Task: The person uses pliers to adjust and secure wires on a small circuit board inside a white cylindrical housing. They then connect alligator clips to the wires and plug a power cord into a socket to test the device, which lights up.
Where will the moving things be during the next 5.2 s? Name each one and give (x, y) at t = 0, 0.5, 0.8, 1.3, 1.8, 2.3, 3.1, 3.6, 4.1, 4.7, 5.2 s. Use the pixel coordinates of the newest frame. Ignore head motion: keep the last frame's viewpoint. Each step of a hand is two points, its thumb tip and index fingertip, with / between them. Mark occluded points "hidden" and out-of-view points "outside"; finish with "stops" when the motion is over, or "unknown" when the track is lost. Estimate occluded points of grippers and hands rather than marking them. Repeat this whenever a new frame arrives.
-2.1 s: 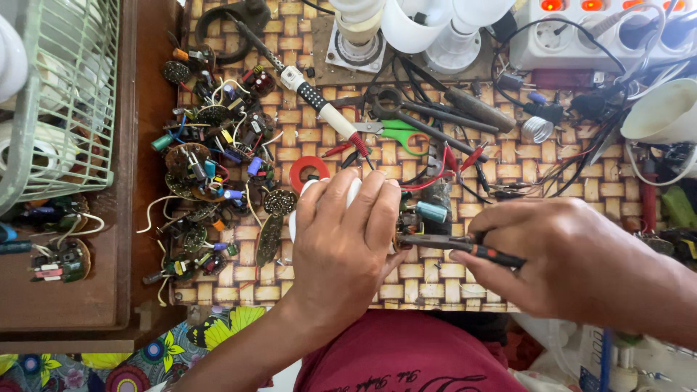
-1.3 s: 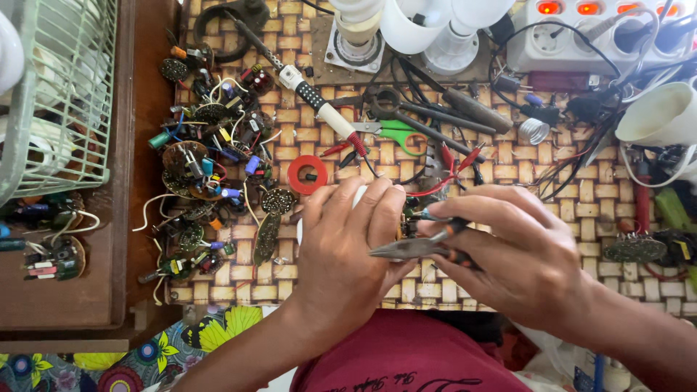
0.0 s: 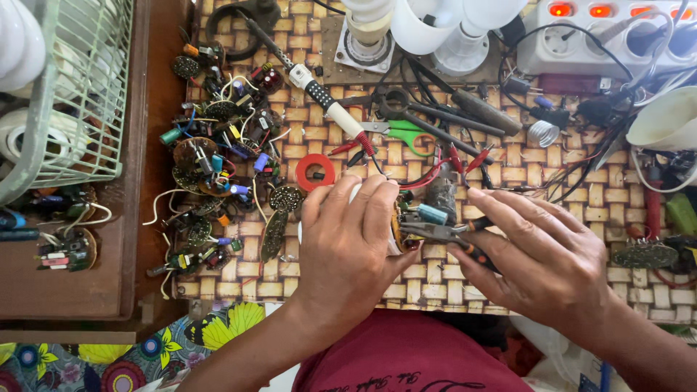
needle-nose pliers with black and orange handles: (455, 234) (454, 239) (459, 250) (453, 233) (445, 241) (449, 241) (456, 245) (455, 249) (456, 249) (454, 233) (443, 244)
left hand: (436, 245)/(391, 188) (434, 247)/(393, 190) (411, 244)/(391, 188) (429, 236)/(387, 186) (434, 239)/(387, 187) (433, 235)/(389, 188) (423, 244)/(390, 189) (421, 242)/(389, 189) (383, 200)/(392, 189) (389, 203)/(395, 190) (406, 237)/(379, 185)
right hand: (452, 249)/(468, 239) (454, 252)/(467, 243) (456, 269)/(475, 262) (450, 248)/(465, 243) (440, 257)/(471, 266) (444, 257)/(463, 260) (450, 257)/(478, 267) (445, 262)/(479, 272) (452, 267)/(489, 266) (451, 249)/(489, 246) (437, 259)/(466, 264)

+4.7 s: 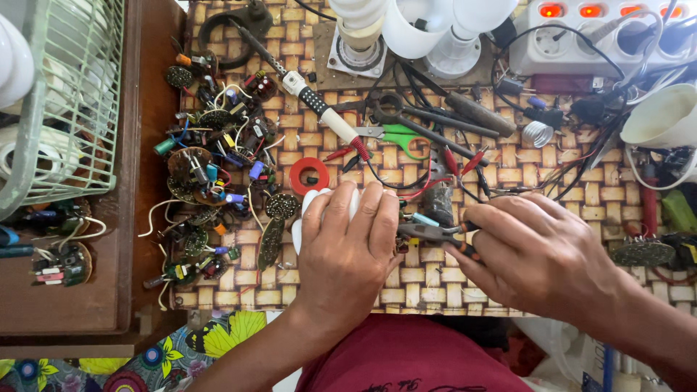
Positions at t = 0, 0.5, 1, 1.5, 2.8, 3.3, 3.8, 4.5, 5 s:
white spiral bulb with exposed circuit board: (368, 223) (360, 221) (358, 219) (357, 220) (354, 216) (358, 218) (361, 218) (369, 225) (372, 242)
needle-nose pliers with black and orange handles: (451, 236) (441, 248) (438, 238) (441, 237) (444, 251) (451, 252) (453, 253) (454, 258) (499, 253)
left hand: (385, 208)/(391, 195) (403, 241)/(375, 191) (395, 239)/(371, 184) (401, 238)/(371, 190) (377, 219)/(379, 202) (381, 217)/(385, 205) (389, 217)/(391, 207) (416, 258)/(391, 203) (425, 273)/(385, 201)
right hand: (448, 253)/(486, 248) (435, 263)/(463, 267) (434, 253)/(472, 257) (433, 254)/(451, 250) (441, 270)/(451, 262) (446, 268)/(472, 270) (447, 271)/(463, 267) (451, 274)/(465, 273) (487, 264)/(491, 261)

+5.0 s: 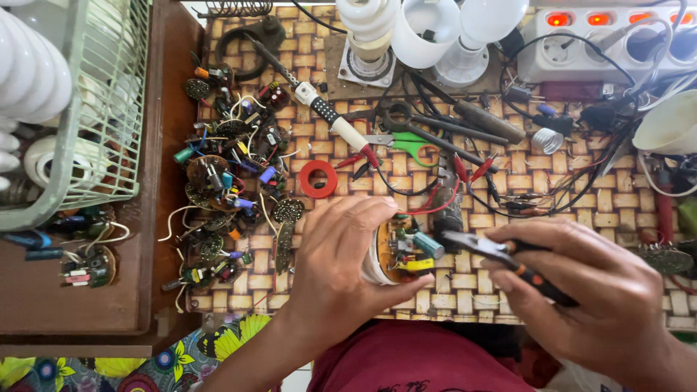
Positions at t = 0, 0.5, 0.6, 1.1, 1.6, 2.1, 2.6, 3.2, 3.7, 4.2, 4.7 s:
white spiral bulb with exposed circuit board: (381, 247) (377, 248) (370, 244) (347, 246) (349, 249) (346, 247) (345, 243) (346, 243) (349, 242) (350, 239) (355, 243)
needle-nose pliers with black and orange handles: (507, 258) (508, 227) (506, 226) (479, 223) (457, 249) (457, 262) (440, 242) stops
left hand: (434, 278)/(394, 207) (433, 280)/(386, 205) (425, 276)/(377, 203) (393, 289)/(338, 205) (395, 284)/(345, 208) (395, 290)/(339, 207) (393, 272)/(335, 205) (392, 272)/(334, 205) (394, 267)/(343, 203) (390, 268)/(357, 202) (401, 270)/(360, 207)
right hand: (495, 270)/(500, 267) (499, 237)/(507, 244) (491, 235)/(505, 241) (469, 236)/(481, 235) (451, 261)/(467, 255) (450, 278)/(464, 273) (432, 255)/(448, 248) (430, 253)/(457, 260) (437, 249)/(462, 256) (432, 251)/(460, 250) (438, 253)/(468, 256)

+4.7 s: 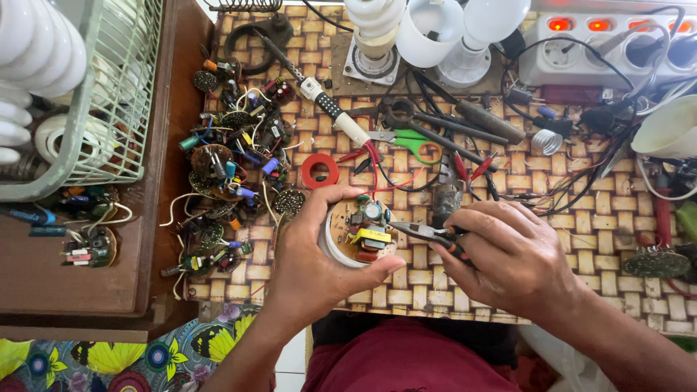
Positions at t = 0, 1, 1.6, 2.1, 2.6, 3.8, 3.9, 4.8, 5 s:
white spiral bulb with exposed circuit board: (355, 231) (357, 238) (360, 237) (357, 237) (360, 253) stops
needle-nose pliers with black and orange handles: (442, 237) (445, 236) (452, 246) (447, 237) (446, 243) (449, 242) (449, 241) (452, 250) (454, 250)
left hand: (399, 259)/(361, 196) (392, 272)/(362, 199) (398, 268)/(358, 201) (390, 270)/(353, 200) (380, 279)/(371, 214) (404, 269)/(347, 210) (404, 270)/(348, 213) stops
right hand: (436, 245)/(465, 249) (442, 247)/(470, 251) (447, 256)/(477, 260) (440, 246)/(465, 246) (440, 254)/(458, 241) (441, 257)/(451, 246) (442, 257)/(454, 248) (447, 263)/(462, 264) (449, 262)/(469, 268)

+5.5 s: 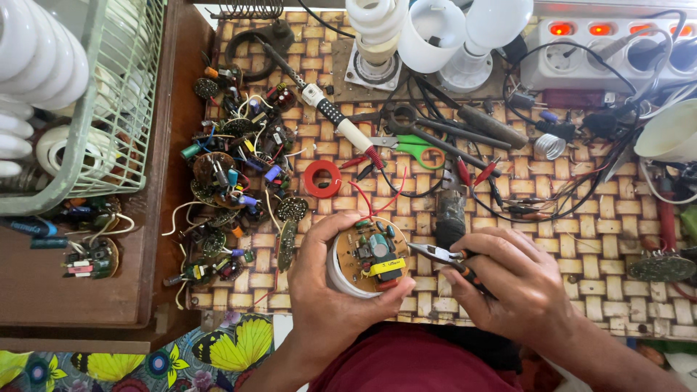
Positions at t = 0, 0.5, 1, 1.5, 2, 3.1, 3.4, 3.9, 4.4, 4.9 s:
white spiral bulb with exposed circuit board: (367, 257) (368, 258) (370, 258) (371, 258) (368, 256) (378, 264) (379, 263) (377, 262) (374, 253) (379, 268)
needle-nose pliers with black and orange handles: (455, 259) (456, 257) (457, 253) (460, 255) (457, 255) (478, 259) (479, 257) (481, 255) (470, 258) (464, 261)
left hand: (409, 280)/(353, 218) (412, 281)/(354, 218) (400, 290)/(369, 219) (406, 287)/(377, 223) (401, 283)/(362, 222) (404, 301)/(398, 233) (405, 298)/(397, 231) (411, 298)/(398, 232) (411, 281)/(373, 217) (424, 283)/(357, 233)
right hand: (449, 270)/(470, 275) (449, 267)/(475, 276) (446, 264)/(476, 264) (452, 267)/(491, 268) (450, 267)/(481, 269) (472, 273)/(480, 267) (478, 275)/(481, 265) (478, 277)/(499, 272) (462, 274)/(497, 274) (454, 273)/(475, 276)

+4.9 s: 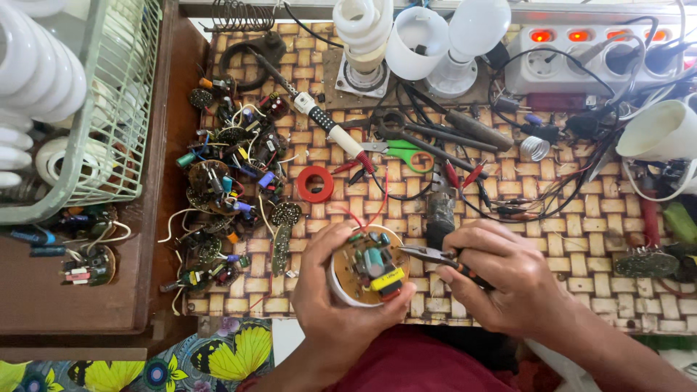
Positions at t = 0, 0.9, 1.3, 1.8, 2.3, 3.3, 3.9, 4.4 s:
needle-nose pliers with black and orange handles: (450, 259) (468, 252) (463, 257) (459, 255) (454, 255) (448, 266) (459, 265) (455, 269)
left hand: (411, 280)/(345, 233) (417, 302)/(359, 255) (408, 309)/(366, 260) (404, 306)/(367, 262) (409, 297)/(361, 249) (419, 301)/(346, 246) (419, 301)/(352, 251) (406, 309)/(357, 261)
right hand: (440, 270)/(461, 274) (467, 268)/(480, 264) (459, 273)/(475, 265) (452, 272)/(473, 254) (459, 263)/(483, 263) (441, 279)/(450, 273) (453, 275)/(464, 270) (450, 285)/(473, 269)

